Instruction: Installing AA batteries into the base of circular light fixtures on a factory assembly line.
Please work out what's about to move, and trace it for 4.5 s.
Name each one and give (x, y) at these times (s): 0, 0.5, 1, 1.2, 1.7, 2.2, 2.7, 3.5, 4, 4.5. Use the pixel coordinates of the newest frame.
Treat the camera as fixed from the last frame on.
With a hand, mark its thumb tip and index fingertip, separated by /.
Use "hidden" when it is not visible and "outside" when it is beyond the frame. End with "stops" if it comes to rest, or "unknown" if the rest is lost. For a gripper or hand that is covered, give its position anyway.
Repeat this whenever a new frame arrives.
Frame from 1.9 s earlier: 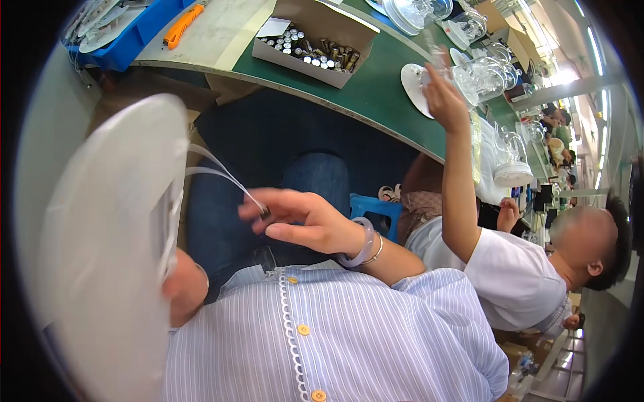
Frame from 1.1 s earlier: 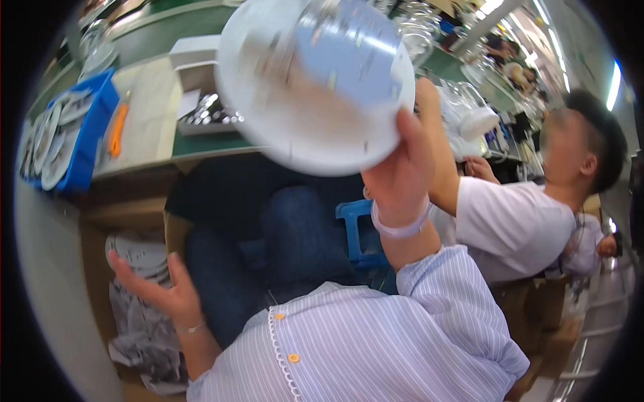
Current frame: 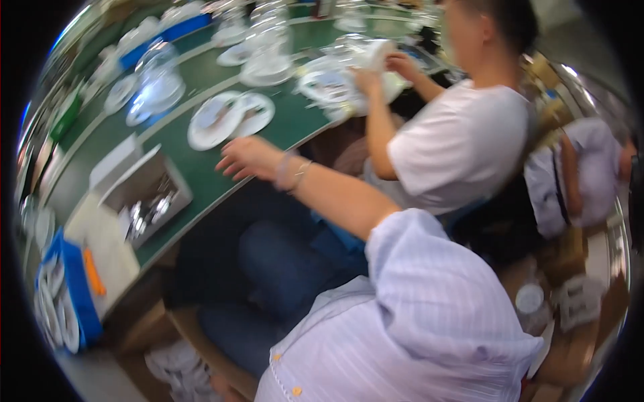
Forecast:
white round lamp base with circuit board: hidden (165, 379) (186, 309) (196, 297) (194, 295) (209, 278) (224, 280) (220, 279) (222, 278) (191, 285)
gold and blue AA battery: hidden hidden hidden (169, 176) (157, 179) (183, 202) (212, 225) (225, 284) (231, 278) (198, 283)
left hand: (210, 346)/(206, 343) outside/(176, 401) (201, 345)/(185, 325) (213, 323)/(197, 303) (222, 311)/(199, 304) (193, 319)/(174, 307) (210, 308)/(214, 293) (222, 300)/(219, 286) (228, 296)/(227, 284) (200, 302)/(198, 287)
right hand: (225, 151)/(222, 153) (170, 183)/(168, 181) (181, 169)/(177, 164) (177, 173)/(170, 168) (161, 182)/(155, 177) (207, 243)/(188, 234) (216, 230)/(206, 224) (231, 273)/(209, 253) (229, 267)/(220, 242) (172, 223)/(161, 198)

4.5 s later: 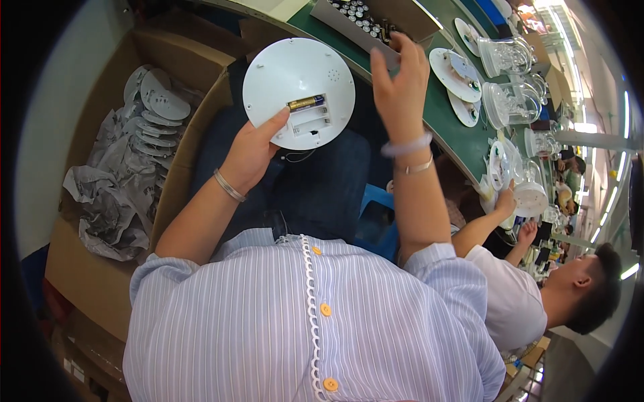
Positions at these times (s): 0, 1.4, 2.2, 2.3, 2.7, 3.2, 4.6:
white round lamp base with circuit board: (299, 93) (289, 98) (295, 100) (294, 97) (292, 99) (277, 86) (275, 89)
gold and blue AA battery: (306, 102) (288, 105) (295, 109) (296, 104) (291, 108) (281, 93) (281, 94)
gold and blue AA battery: hidden (291, 118) (297, 121) (297, 118) (296, 120) (285, 105) (285, 106)
left hand: (286, 111)/(294, 101) (266, 106)/(282, 100) (278, 115)/(281, 101) (277, 116)/(281, 103) (279, 120)/(279, 101) (257, 104)/(268, 95) (253, 102)/(269, 100)
right hand: (372, 56)/(394, 38) (291, 135)/(294, 109) (342, 115)/(329, 104) (342, 112)/(329, 103) (337, 114)/(325, 106) (364, 36)/(370, 32) (384, 11)/(383, 7)

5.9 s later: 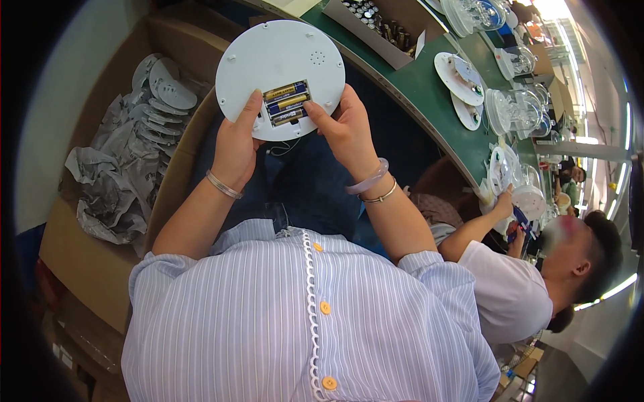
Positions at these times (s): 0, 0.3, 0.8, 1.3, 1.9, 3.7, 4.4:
white round lamp base with circuit board: (281, 80) (282, 76) (280, 69) (250, 50) (75, 285) (482, 82) (477, 78)
gold and blue AA battery: (285, 90) (287, 87) (280, 77) (250, 62) (88, 273) hidden hidden
gold and blue AA battery: (288, 103) (290, 100) (287, 89) (260, 75) (86, 308) hidden hidden
gold and blue AA battery: (288, 116) (289, 113) (293, 103) (267, 88) (88, 340) hidden hidden
left hand: (255, 94)/(265, 87) (255, 93)/(263, 81) (270, 97)/(269, 74) (238, 85)/(227, 57) (113, 330)/(57, 327) (229, 113)/(215, 84) (180, 110)/(181, 93)
right hand: (307, 105)/(316, 87) (311, 103)/(321, 85) (271, 181)/(261, 169) (322, 181)/(316, 196) (288, 238)/(284, 234) (489, 103)/(475, 95) (500, 100)/(489, 99)

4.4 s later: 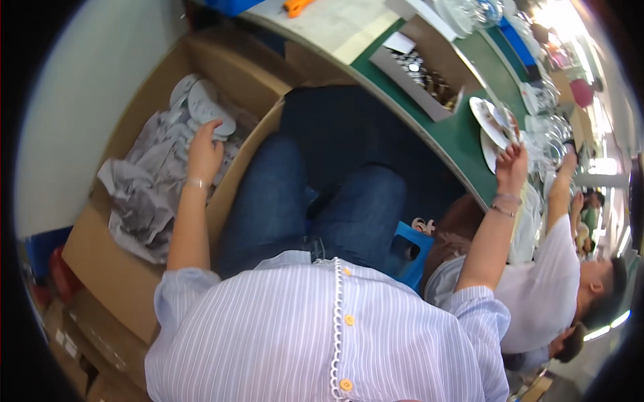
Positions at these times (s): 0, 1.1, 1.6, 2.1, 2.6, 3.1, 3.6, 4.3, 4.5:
white round lamp base with circuit board: (503, 123) (533, 215) stops
white round lamp base with circuit board: hidden hidden hidden hidden hidden hidden hidden (218, 112) (194, 91)
right hand: (522, 144)/(513, 143) (552, 346)/(563, 338) (536, 368)/(544, 364) (513, 385)/(512, 388) (475, 388)/(469, 393) (422, 231)/(415, 245) (414, 86)/(422, 75) (415, 83)/(418, 79) (440, 81)/(436, 75)

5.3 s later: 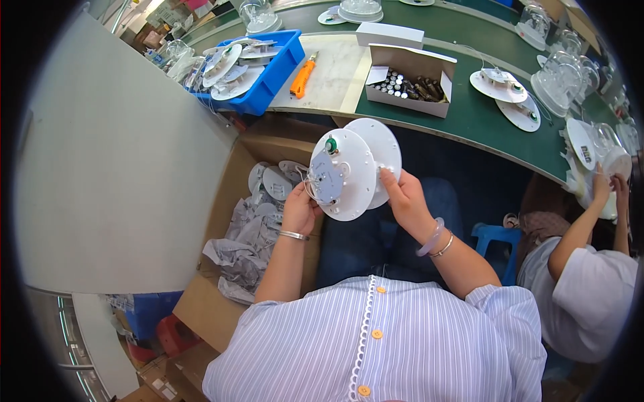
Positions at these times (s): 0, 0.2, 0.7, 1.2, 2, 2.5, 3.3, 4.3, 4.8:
white round lamp base with circuit board: (341, 175) (322, 141) (337, 92) stops
white round lamp base with circuit board: (377, 159) (404, 159) (399, 172) (377, 169) (395, 186) (399, 204) (389, 214) (363, 187) (362, 170)
gold and blue AA battery: (425, 155) (428, 171) (432, 210) (440, 205) (394, 176) (385, 180) (377, 186) (342, 162) (336, 159)
left hand: (308, 180)/(316, 177) (292, 162)/(300, 155) (326, 128)/(324, 121) (354, 172)/(350, 159) (379, 194)/(378, 177) (377, 195)/(383, 186) (360, 186)/(368, 183) (336, 172)/(343, 164) (329, 166)/(342, 157)
right hand: (386, 173)/(374, 176) (422, 169)/(410, 179) (429, 184)/(422, 195) (442, 181)/(420, 178) (404, 179)/(409, 165) (394, 188)/(398, 179) (405, 184)/(400, 173) (403, 106)/(405, 100) (410, 82)/(410, 83)

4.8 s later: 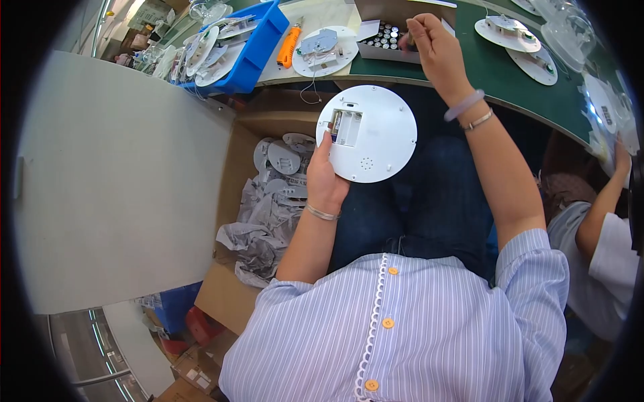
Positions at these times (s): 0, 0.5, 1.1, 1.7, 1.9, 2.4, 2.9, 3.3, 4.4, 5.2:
white round lamp base with circuit board: (366, 134) (375, 150) (373, 151) (368, 147) (367, 147) (368, 153) (366, 154) (357, 148) (364, 137) (387, 147)
gold and blue AA battery: (335, 125) (349, 126) (350, 130) (345, 124) (342, 129) (343, 134) (341, 137) (327, 132) (341, 126) (356, 136)
gold and blue AA battery: (411, 38) (363, 130) (358, 140) (352, 134) (351, 133) (352, 138) (349, 141) (338, 134) (350, 130) (366, 138)
gold and blue AA battery: hidden hidden hidden hidden hidden hidden hidden hidden (359, 132) (377, 140)
left hand: (328, 133)/(341, 121) (335, 137)/(344, 125) (337, 140)/(343, 129) (337, 134)/(340, 124) (350, 140)/(342, 127) (352, 144)/(344, 131) (350, 147)/(342, 133) (339, 145)/(333, 129) (334, 137)/(336, 126) (371, 153)/(361, 128)
right hand: (407, 29)/(407, 31) (373, 136)/(368, 125) (365, 123)/(374, 110) (359, 118)/(370, 106) (359, 121)/(367, 108) (359, 131)/(369, 114) (356, 133)/(369, 113) (381, 79)/(388, 59) (363, 141)/(368, 138) (415, 136)/(430, 97)

